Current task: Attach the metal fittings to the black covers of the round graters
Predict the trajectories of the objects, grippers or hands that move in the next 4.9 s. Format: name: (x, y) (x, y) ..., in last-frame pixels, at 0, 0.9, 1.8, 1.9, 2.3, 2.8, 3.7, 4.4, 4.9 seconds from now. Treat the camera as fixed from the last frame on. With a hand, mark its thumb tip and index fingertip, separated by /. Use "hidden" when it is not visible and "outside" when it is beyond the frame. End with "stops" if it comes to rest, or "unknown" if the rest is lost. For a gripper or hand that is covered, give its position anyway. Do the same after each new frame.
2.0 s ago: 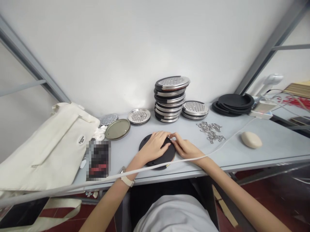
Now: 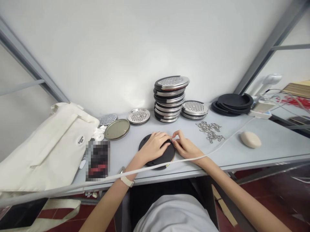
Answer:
right hand: (173, 140)/(173, 139) (174, 139)/(172, 138) (174, 143)/(173, 140) (174, 143)/(174, 143) (174, 143)/(175, 147) (173, 141)/(176, 146) (173, 141)/(173, 146) (174, 140)/(174, 146) (173, 141)/(172, 144)

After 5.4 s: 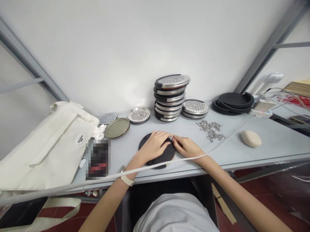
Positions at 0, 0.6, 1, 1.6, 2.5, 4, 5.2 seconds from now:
right hand: (173, 141)/(171, 144) (173, 141)/(171, 144) (173, 141)/(173, 146) (173, 141)/(176, 147) (173, 141)/(172, 145) stops

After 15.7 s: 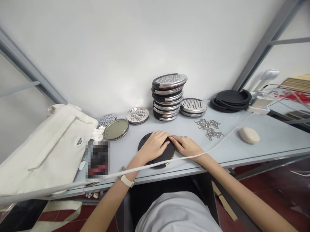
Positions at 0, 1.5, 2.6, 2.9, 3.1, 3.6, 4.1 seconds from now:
right hand: (171, 139)/(168, 142) (173, 142)/(172, 145) (173, 142)/(173, 146) (173, 142)/(174, 145) (174, 141)/(174, 145) stops

